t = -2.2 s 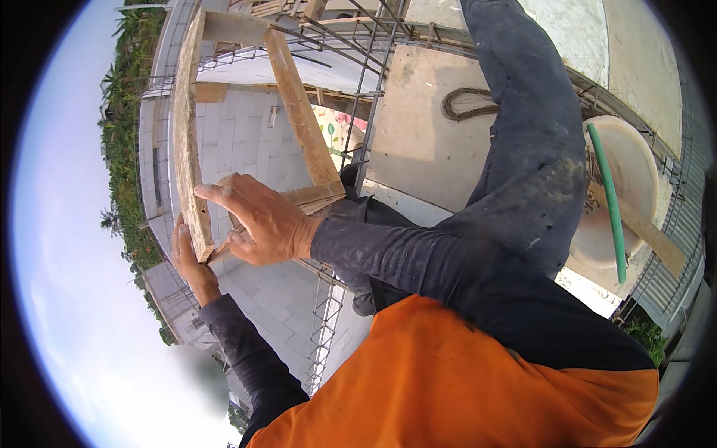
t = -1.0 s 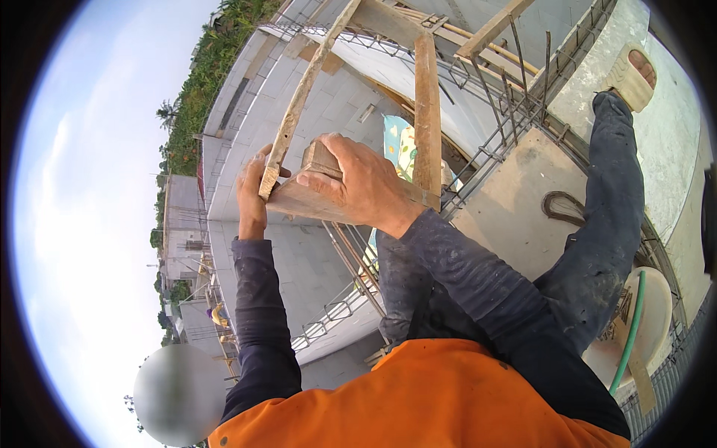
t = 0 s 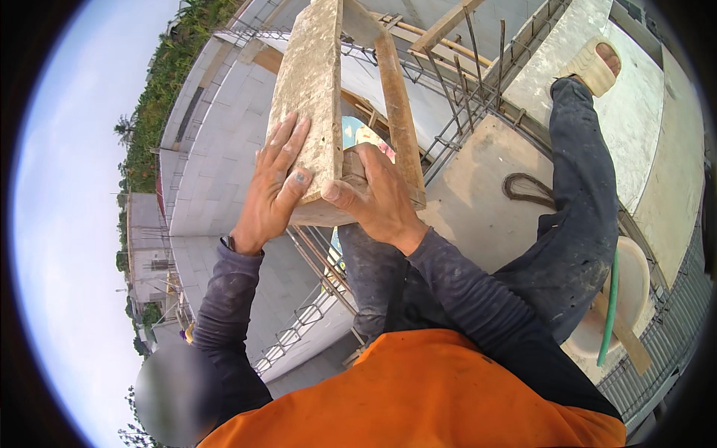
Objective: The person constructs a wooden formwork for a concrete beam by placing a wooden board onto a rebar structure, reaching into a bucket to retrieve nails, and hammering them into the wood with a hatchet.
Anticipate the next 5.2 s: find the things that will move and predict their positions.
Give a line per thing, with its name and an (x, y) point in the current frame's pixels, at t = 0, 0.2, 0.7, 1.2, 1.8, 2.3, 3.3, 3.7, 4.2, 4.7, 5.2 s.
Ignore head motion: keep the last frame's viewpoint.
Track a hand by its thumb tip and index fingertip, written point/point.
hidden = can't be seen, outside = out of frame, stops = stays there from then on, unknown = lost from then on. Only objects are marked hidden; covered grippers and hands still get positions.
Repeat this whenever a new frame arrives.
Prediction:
wooden formwork frame: (336, 106) (343, 108) (355, 108) (366, 111) (368, 114) (357, 116) (346, 126) (350, 130) (351, 130) (344, 116) (385, 100)
left hand: (306, 172)/(306, 122) (324, 184)/(315, 124) (367, 214)/(350, 129) (375, 215)/(358, 129) (369, 205)/(355, 131) (382, 209)/(372, 130) (303, 212)/(302, 179) (302, 207)/(302, 179) (303, 211)/(303, 178) (320, 196)/(331, 155) (334, 83)/(349, 79)
right hand: (322, 193)/(347, 160) (334, 189)/(356, 165) (363, 193)/(381, 173) (364, 200)/(384, 170) (358, 200)/(384, 183) (377, 183)/(382, 144) (454, 166)/(438, 141) (455, 162)/(439, 137) (447, 166)/(432, 142) (391, 183)/(397, 145) (297, 163)/(328, 145)

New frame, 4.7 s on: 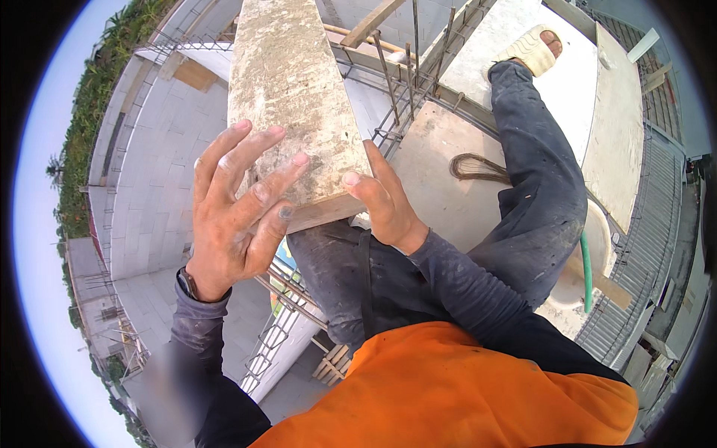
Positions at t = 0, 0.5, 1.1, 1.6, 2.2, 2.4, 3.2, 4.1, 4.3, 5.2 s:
wooden formwork frame: (297, 112) (339, 92) (339, 100) (309, 98) (312, 95) (336, 98) (333, 112) (345, 79) (353, 73) (368, 93)
left hand: (285, 205)/(291, 156) (288, 74)/(299, 72) (261, 93)/(258, 115) (231, 130)/(241, 153) (367, 71)/(370, 71) (410, 191)/(417, 99) (393, 185)/(392, 117) (382, 197)/(385, 129) (382, 198)/(381, 126) (378, 182)/(376, 118)
right hand: (353, 181)/(349, 140) (253, 170)/(282, 147) (255, 196)/(275, 164) (243, 221)/(260, 188) (354, 145)/(354, 116) (403, 147)/(397, 118) (403, 146)/(384, 138) (385, 166)/(385, 146) (382, 159)/(379, 139) (397, 157)/(385, 146)

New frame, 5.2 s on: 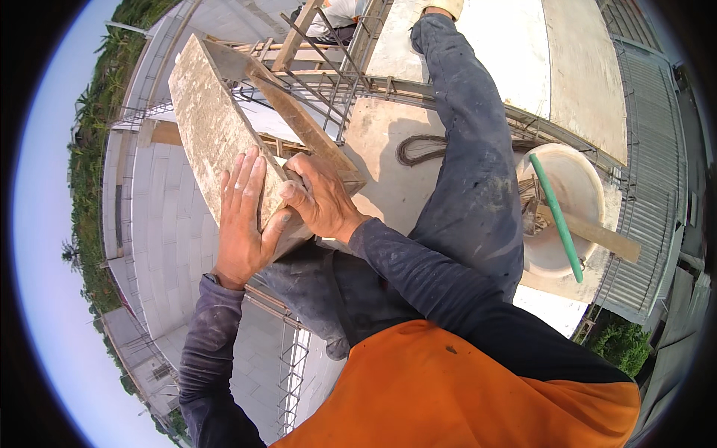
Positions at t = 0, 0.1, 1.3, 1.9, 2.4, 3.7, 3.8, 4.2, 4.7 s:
wooden formwork frame: (249, 140) (251, 137) (246, 135) (236, 137) (232, 150) (282, 153) (286, 153) (286, 156) (286, 162)
hatchet with wooden handle: (587, 231) (587, 231) (587, 231) (587, 231) (587, 231) (596, 233) (607, 217) (538, 316) (527, 304)
right hand: (282, 189)/(293, 173) (283, 188)/(292, 172) (271, 210)/(287, 166) (287, 174)/(284, 172) (282, 178)/(288, 177) (582, 237)/(593, 215) (600, 235)/(614, 225) (546, 287)/(559, 292) (614, 235)/(613, 234)

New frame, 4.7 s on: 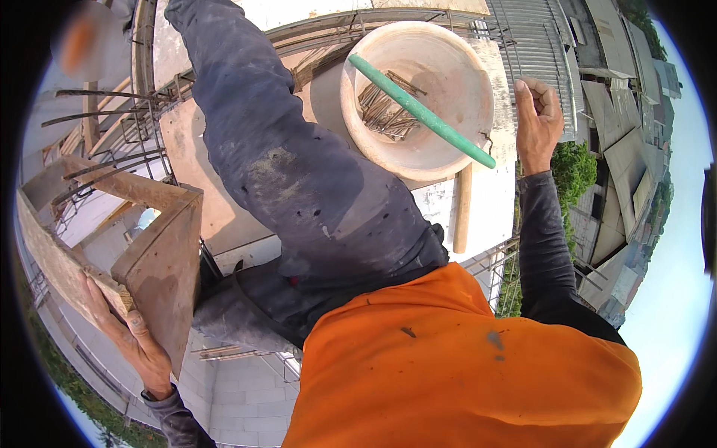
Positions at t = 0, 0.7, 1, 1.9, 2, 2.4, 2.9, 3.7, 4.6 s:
wooden formwork frame: (118, 258) (118, 245) (115, 246) (80, 267) (85, 275) (84, 259) (84, 296) (86, 304) (63, 275)
metal nail: hidden hidden hidden hidden hidden hidden (117, 271) (98, 289) hidden
left hand: (128, 314)/(89, 278) (129, 317)/(88, 280) (127, 315)/(87, 279) (131, 302)/(91, 269) (137, 312)/(97, 281) (139, 307)/(99, 274) (131, 292)/(94, 265) (119, 285)/(101, 266) (118, 281)/(101, 266)
right hand: (516, 85)/(514, 84) (391, 127)/(390, 111) (392, 123)/(397, 115) (402, 101)/(394, 92) (389, 107)/(380, 97) (423, 81)/(425, 73) (86, 260)/(63, 202) (95, 287)/(87, 271) (104, 299)/(95, 291)

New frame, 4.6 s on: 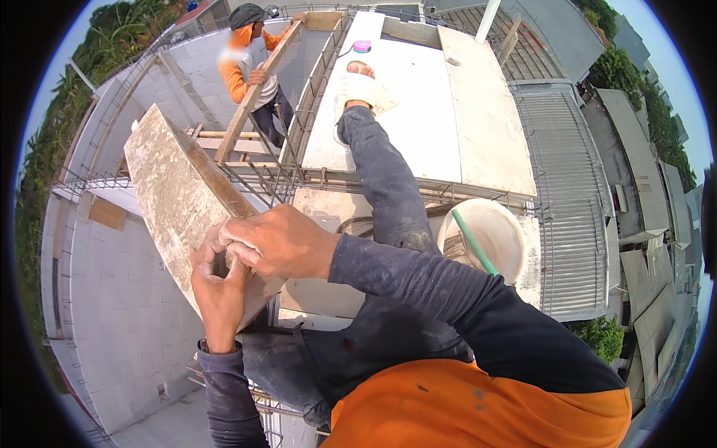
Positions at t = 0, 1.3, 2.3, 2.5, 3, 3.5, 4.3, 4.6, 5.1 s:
wooden formwork frame: (196, 207) (209, 244) (186, 227) (186, 232) (186, 232) (188, 236) (194, 219) (202, 210) (214, 208)
hatchet with wooden handle: hidden (520, 328) (216, 254) (186, 247) (239, 278) (236, 266) (277, 213) (263, 218) (253, 225)
metal nail: hidden hidden hidden hidden (248, 238) (248, 238) (238, 244) (222, 258) (228, 264)
left hand: (242, 255)/(232, 235) (244, 249)/(240, 252) (252, 249)/(247, 248) (252, 250)/(248, 249) (254, 248)/(249, 252) (253, 251)/(248, 252) (252, 267)/(239, 244) (252, 273)/(227, 228) (257, 278)/(226, 231)
right hand: (238, 250)/(236, 240) (512, 336)/(518, 337) (324, 252)/(294, 195) (315, 253)/(284, 184) (336, 248)/(297, 204) (326, 263)/(305, 209) (265, 257)/(266, 225) (256, 267)/(256, 238) (263, 270)/(259, 248)

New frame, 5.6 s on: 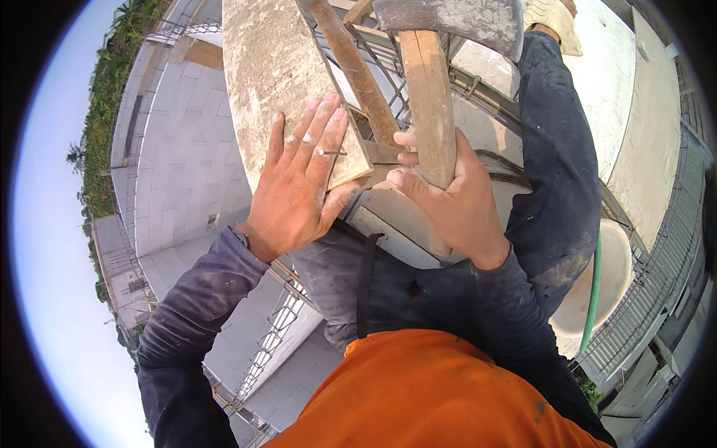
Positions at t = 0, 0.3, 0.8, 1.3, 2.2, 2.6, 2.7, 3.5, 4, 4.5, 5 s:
wooden formwork frame: (297, 90) (283, 111) (278, 111) (279, 112) (279, 102) (298, 92) (292, 95) (277, 112) (278, 105) (271, 116) (307, 94)
hatchet with wooden handle: (431, 101) (428, 122) (418, 137) (405, 138) (475, 161) (444, 215) (453, 196) (391, 117) (401, 112) (412, 141) (426, 143)
metal nail: (333, 153) (347, 139) hidden hidden (350, 133) (342, 138) (338, 134) (356, 129) hidden hidden hidden
left hand: (358, 184)/(344, 107) (358, 179)/(343, 113) (363, 169)/(339, 113) (364, 167)/(338, 102) (361, 165)/(338, 97) (358, 168)/(335, 96) (358, 167)/(333, 97) (359, 159)/(335, 102) (363, 161)/(338, 106) (331, 152)/(304, 91) (289, 117)/(267, 103)
right hand: (391, 174)/(413, 136) (465, 218)/(487, 140) (478, 205)/(479, 131) (479, 196)/(473, 115) (479, 211)/(481, 175) (440, 246)/(440, 222) (449, 244)/(458, 204) (454, 211)/(490, 135) (450, 214)/(479, 155) (461, 212)/(485, 158) (467, 218)/(490, 163)

